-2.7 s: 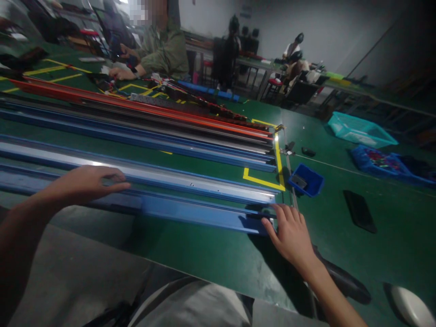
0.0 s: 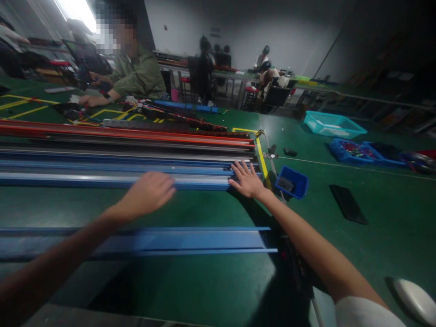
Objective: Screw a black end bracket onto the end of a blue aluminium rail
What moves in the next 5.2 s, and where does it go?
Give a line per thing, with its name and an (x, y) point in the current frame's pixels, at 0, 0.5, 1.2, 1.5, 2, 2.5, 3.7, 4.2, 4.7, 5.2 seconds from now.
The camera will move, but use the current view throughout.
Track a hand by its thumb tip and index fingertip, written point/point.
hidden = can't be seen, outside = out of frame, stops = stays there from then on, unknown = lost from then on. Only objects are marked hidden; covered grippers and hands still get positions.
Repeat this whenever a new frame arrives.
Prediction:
blue aluminium rail: (140, 243) (140, 245) (114, 233) (105, 228) (85, 244) (87, 255) (113, 233) (122, 228) (127, 225) (129, 226)
blue aluminium rail: (123, 181) (134, 194) stops
black end bracket: hidden hidden hidden hidden hidden (291, 183) (223, 210) (218, 212) (219, 218) (216, 214)
left hand: (173, 193)/(174, 186) (239, 264)/(237, 225) (203, 250)/(206, 216) (180, 244)/(186, 214) (207, 252)/(211, 221) (211, 247)/(219, 218) (214, 227)/(215, 205) (214, 228)/(217, 205) (214, 228)/(217, 203) (216, 232)/(218, 204)
right hand: (228, 181)/(231, 166) (244, 170)/(247, 159) (280, 180)/(281, 179) (279, 183)/(280, 182) (280, 183)/(280, 182) (280, 172)/(289, 175) (225, 222)/(233, 217) (219, 224)/(231, 223) (215, 242)/(226, 225) (208, 234)/(221, 214)

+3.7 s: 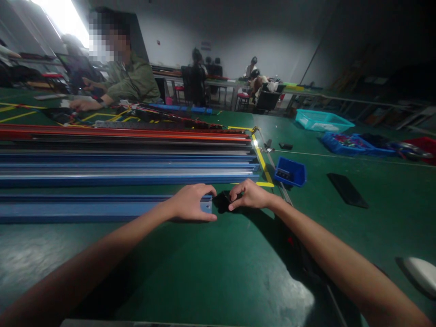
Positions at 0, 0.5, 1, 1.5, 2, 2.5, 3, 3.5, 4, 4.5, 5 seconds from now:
blue aluminium rail: (104, 209) (109, 207) (113, 208) (115, 207) (117, 209) (121, 208) (118, 209) stops
black end bracket: (223, 201) (219, 204) (220, 210) (217, 206) (216, 205) stops
right hand: (227, 211)/(235, 207) (220, 215)/(233, 215) (217, 234)/(228, 217) (210, 226)/(221, 207) (217, 214)/(222, 203) (283, 165)/(280, 166) (281, 176)/(278, 174) (279, 175)/(277, 174) (280, 172)/(281, 175) (281, 176)/(275, 176) (281, 176)/(274, 176)

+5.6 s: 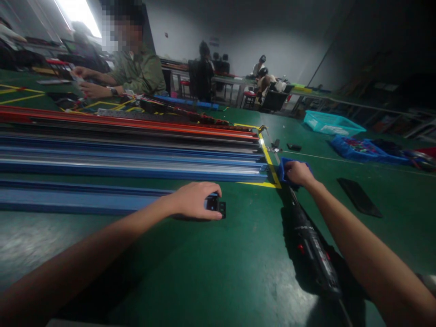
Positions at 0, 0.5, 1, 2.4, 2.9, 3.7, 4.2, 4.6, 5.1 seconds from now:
blue aluminium rail: (108, 200) (102, 200) (106, 200) (84, 199) (96, 202) (90, 202) stops
left hand: (220, 218)/(219, 200) (218, 220)/(219, 199) (217, 219)/(218, 199) (213, 222)/(214, 203) (212, 220)/(214, 202) (228, 201)/(232, 200) (221, 205)/(219, 204) (231, 192)/(232, 194) (231, 192)/(231, 194)
right hand: (287, 174)/(282, 172) (284, 172)/(279, 171) (283, 171)/(279, 171) (242, 197)/(241, 198) (245, 202)/(239, 194) (304, 227)/(304, 220) (342, 298)/(313, 247) unknown

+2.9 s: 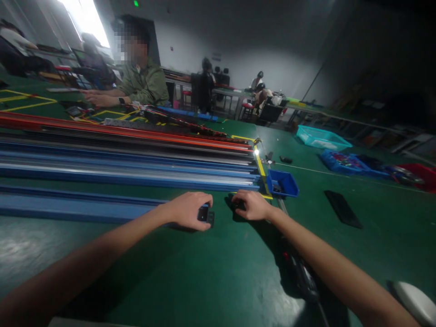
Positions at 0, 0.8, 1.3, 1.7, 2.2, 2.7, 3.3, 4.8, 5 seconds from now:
black cordless drill: (300, 269) (300, 269) (300, 269) (297, 263) (294, 257) (304, 216) (273, 221) (266, 224) (270, 223)
small black screw: hidden hidden (229, 199) (229, 198) (228, 197) (204, 182) (203, 187) (205, 200) (206, 194)
left hand: (207, 226)/(209, 210) (222, 208)/(226, 208) (216, 213)/(214, 211) (226, 200)/(227, 202) (225, 200)/(225, 202) (211, 179)/(207, 181) (203, 188)/(199, 189) (207, 200)/(205, 197) (210, 206)/(207, 183)
right hand: (238, 210)/(233, 203) (290, 235)/(291, 228) (321, 300)/(298, 253) unknown

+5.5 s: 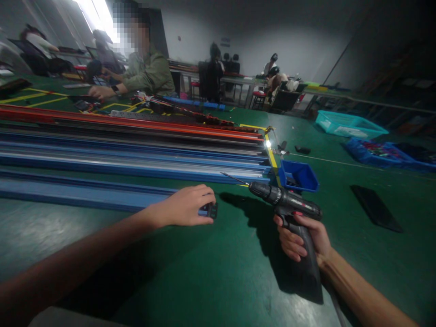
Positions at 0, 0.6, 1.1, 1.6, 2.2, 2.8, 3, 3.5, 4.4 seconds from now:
black end bracket: (212, 210) (211, 199) stops
black cordless drill: (293, 207) (289, 208) (288, 213) stops
small black screw: (222, 174) (217, 192) (215, 206) (214, 209) (214, 209) hidden hidden hidden hidden
left hand: (211, 221)/(212, 208) (212, 212)/(216, 194) (210, 211)/(216, 195) stops
right hand: (292, 215)/(281, 224) (290, 218)/(282, 226) (289, 226)/(280, 234) (288, 228)/(279, 236) (289, 232)/(276, 238) (284, 230)/(279, 241) stops

